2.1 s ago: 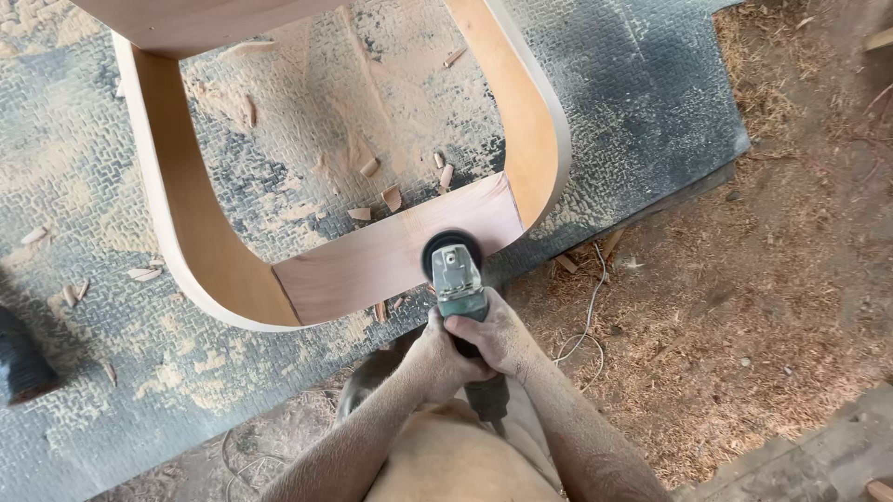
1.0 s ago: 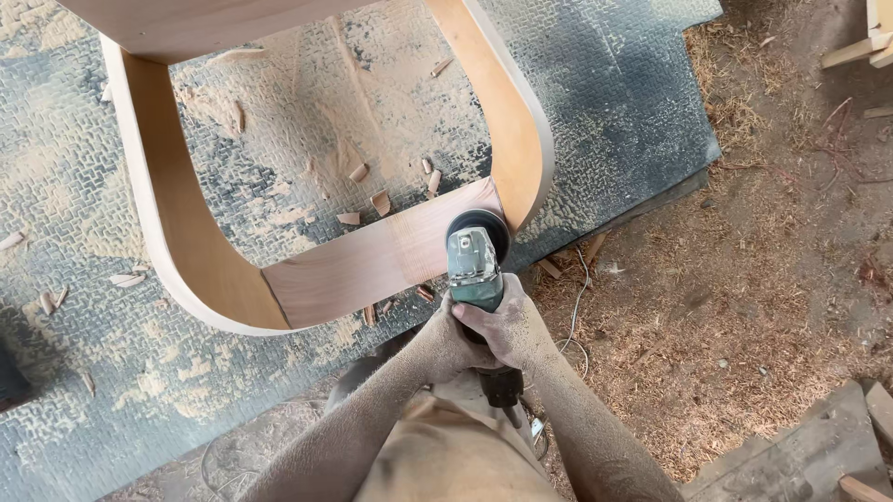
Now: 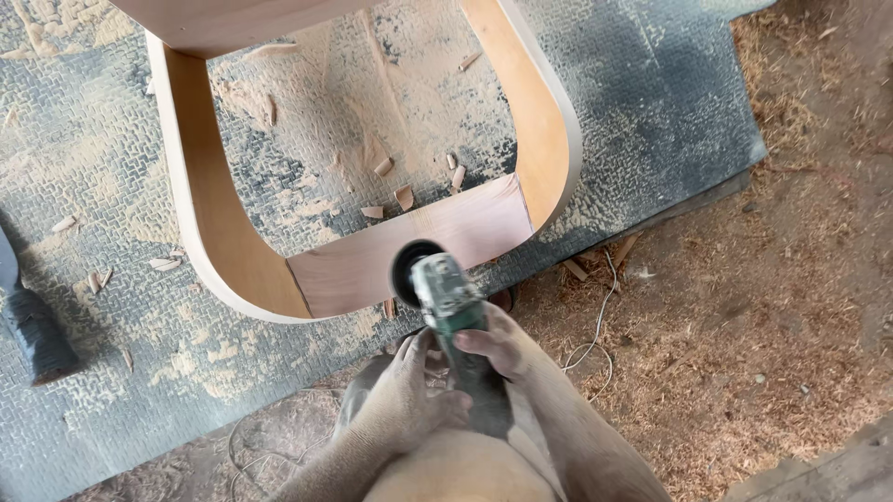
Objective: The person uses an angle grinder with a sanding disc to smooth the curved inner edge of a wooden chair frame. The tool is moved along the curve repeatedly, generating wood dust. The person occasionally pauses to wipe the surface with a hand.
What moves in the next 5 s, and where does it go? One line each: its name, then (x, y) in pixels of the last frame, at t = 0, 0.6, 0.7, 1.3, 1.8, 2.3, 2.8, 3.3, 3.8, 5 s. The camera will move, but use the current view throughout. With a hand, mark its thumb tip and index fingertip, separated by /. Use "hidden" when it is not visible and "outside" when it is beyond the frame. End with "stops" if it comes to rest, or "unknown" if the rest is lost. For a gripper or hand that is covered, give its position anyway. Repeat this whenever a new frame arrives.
green angle grinder with sanding disc: (462, 332) (555, 341) (538, 339) (469, 279) (470, 271) (423, 277) (442, 290) (491, 277) (435, 290) (468, 293)
left hand: (471, 402)/(433, 335) (465, 263)/(427, 199) (443, 315)/(427, 251) (493, 353)/(458, 267) (497, 332)/(466, 265) (462, 330)/(402, 279) (472, 351)/(425, 286) (514, 338)/(479, 262) (468, 343)/(419, 295) (497, 354)/(448, 292)
right hand: (459, 343)/(440, 312) (537, 357)/(541, 327) (517, 349)/(525, 320) (445, 286)/(473, 262) (452, 272)/(467, 255) (407, 285)/(403, 270) (425, 301)/(429, 276) (468, 276)/(492, 260) (421, 297)/(417, 275) (453, 295)/(460, 276)

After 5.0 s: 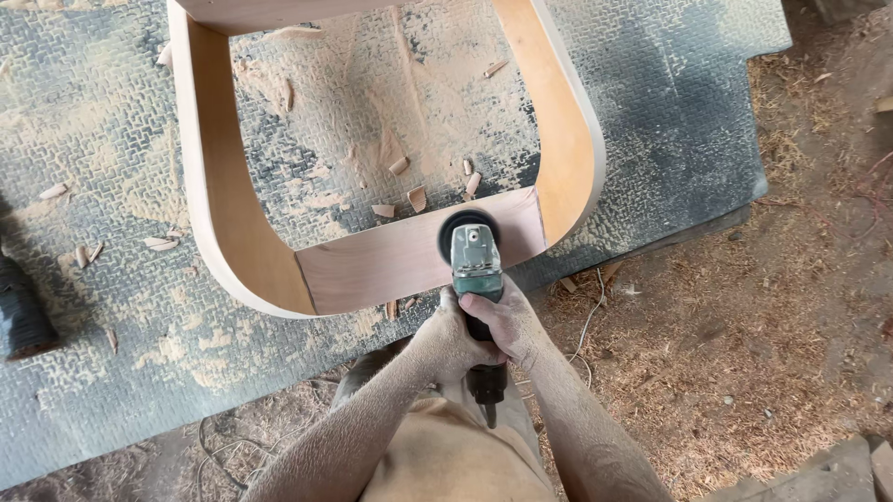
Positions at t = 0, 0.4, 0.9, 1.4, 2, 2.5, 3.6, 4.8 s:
green angle grinder with sanding disc: (479, 296) (437, 304) (474, 300) (499, 299) (429, 320) (494, 304) (455, 345) (463, 326)
left hand: (507, 358)/(457, 293) (471, 362)/(418, 314) (501, 370)/(465, 289) (521, 369)/(481, 290) (472, 372)/(403, 332) (515, 379)/(482, 290) (495, 403)/(445, 342) (497, 386)/(445, 329)
right hand: (464, 297)/(470, 278) (422, 312)/(413, 293) (454, 309)/(460, 284) (481, 302)/(491, 285) (428, 329)/(404, 309) (473, 312)/(488, 291) (446, 356)/(434, 325) (452, 337)/(445, 310)

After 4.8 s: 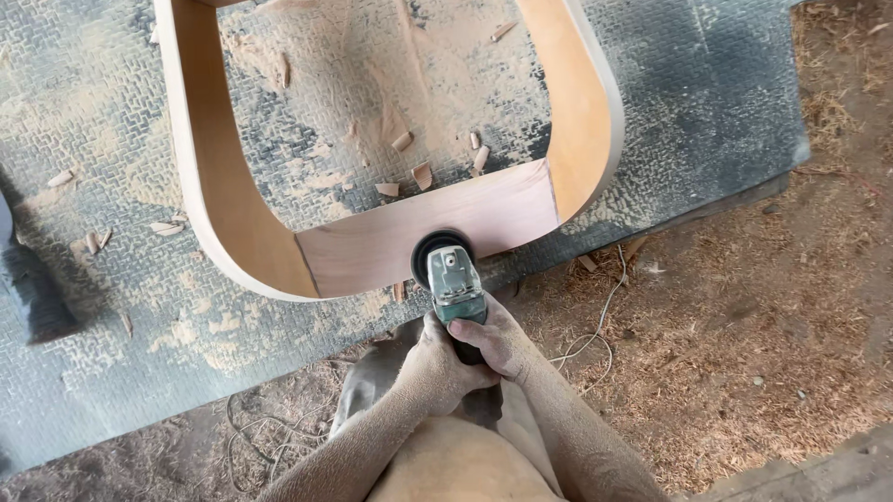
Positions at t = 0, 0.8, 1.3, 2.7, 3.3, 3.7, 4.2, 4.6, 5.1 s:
green angle grinder with sanding disc: (462, 314) (422, 316) (309, 311) (428, 289) (307, 315) (342, 328) (283, 295) (322, 346) (282, 304)
left hand: (497, 376)/(445, 317) (454, 386)/(396, 303) (350, 367)/(257, 301) (439, 352)/(428, 282) (345, 366)/(269, 316) (375, 386)/(309, 333) (315, 344)/(246, 307) (359, 397)/(291, 355) (307, 373)/(234, 309)
right hand: (450, 325)/(445, 298) (436, 305)/(408, 292) (324, 277)/(298, 284) (413, 282)/(426, 276) (320, 282)/(295, 286) (352, 306)/(333, 299) (297, 246)/(269, 266) (330, 317)/(314, 319) (306, 251)/(282, 254)

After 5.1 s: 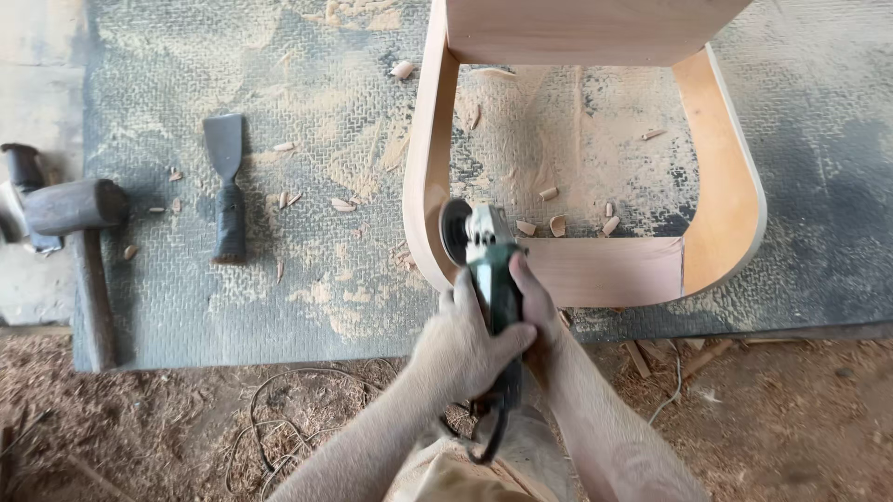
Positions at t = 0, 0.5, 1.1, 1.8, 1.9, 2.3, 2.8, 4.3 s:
green angle grinder with sanding disc: (493, 286) (489, 310) (499, 359) (501, 275) (493, 265) (500, 325) (518, 374) (515, 297)
left hand: (527, 337)/(458, 277) (522, 363)/(448, 289) (531, 410)/(462, 338) (541, 320)/(466, 253) (538, 309)/(461, 256) (536, 380)/(462, 303) (553, 434)/(483, 346) (544, 350)/(480, 274)
right hand: (524, 251)/(483, 253) (519, 269)/(477, 275) (522, 330)/(485, 335) (533, 231)/(487, 236) (523, 219)/(480, 223) (525, 288)/(483, 291) (544, 336)/(505, 334) (547, 261)/(508, 261)

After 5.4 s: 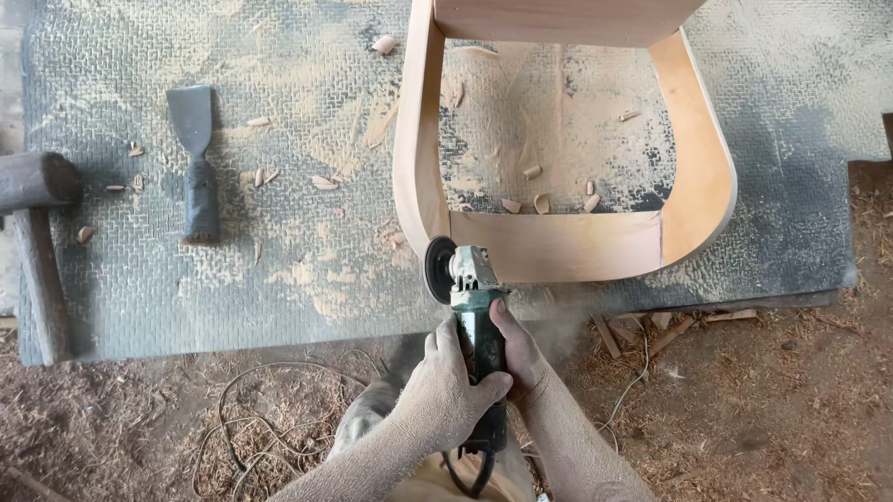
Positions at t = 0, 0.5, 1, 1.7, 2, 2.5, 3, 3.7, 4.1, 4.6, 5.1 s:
green angle grinder with sanding disc: (479, 330) (590, 395) (602, 356) (703, 247) (720, 260) (712, 301) (700, 293) (709, 285) (690, 334) (708, 228) (701, 290)
left hand: (504, 387)/(444, 320) (626, 466)/(559, 378) (641, 440)/(593, 339) (744, 307)/(734, 253) (757, 326)/(716, 254) (741, 363)/(698, 293) (730, 357)/(718, 296) (750, 343)/(743, 276) (726, 393)/(709, 335) (737, 287)/(731, 248) (729, 341)/(706, 288)
right hand: (503, 298)/(464, 309) (609, 365)/(572, 365) (595, 354)/(582, 337) (680, 239)/(704, 238) (696, 250)/(712, 249) (692, 291)/(713, 286) (677, 293)/(709, 289) (688, 278)/(702, 271) (665, 335)/(696, 332) (687, 221)/(713, 218) (682, 283)/(677, 273)

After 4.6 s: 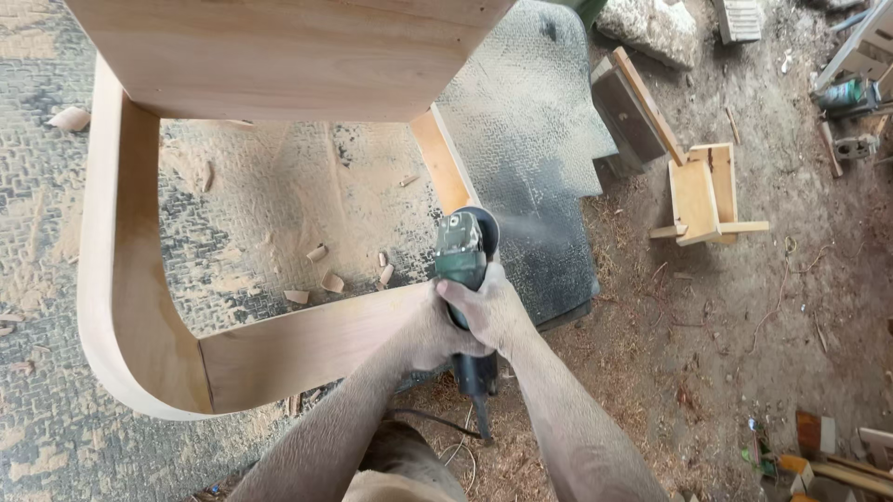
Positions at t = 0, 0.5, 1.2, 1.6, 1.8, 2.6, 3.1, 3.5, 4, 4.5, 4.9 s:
green angle grinder with sanding disc: (465, 287) (470, 350) (458, 325) (457, 305) (455, 347) (455, 281) (452, 340) (440, 386) (480, 325) (459, 378) (444, 395)
left hand: (493, 350)/(487, 302) (498, 401)/(477, 342) (483, 394)/(460, 317) (489, 369)/(477, 318) (492, 405)/(458, 329) (486, 345)/(479, 303) (492, 405)/(460, 336) (485, 457)/(445, 382) (520, 399)/(501, 345) (501, 438)/(475, 386) (492, 454)/(453, 398)
right hand: (443, 286)/(471, 270) (449, 355)/(451, 332) (437, 333)/(468, 314) (437, 314)/(451, 296) (436, 353)/(464, 329) (436, 290)/(464, 282) (435, 351)/(467, 330) (427, 406)/(444, 376) (465, 342)/(492, 322) (445, 395)/(467, 372) (430, 414)/(439, 383)

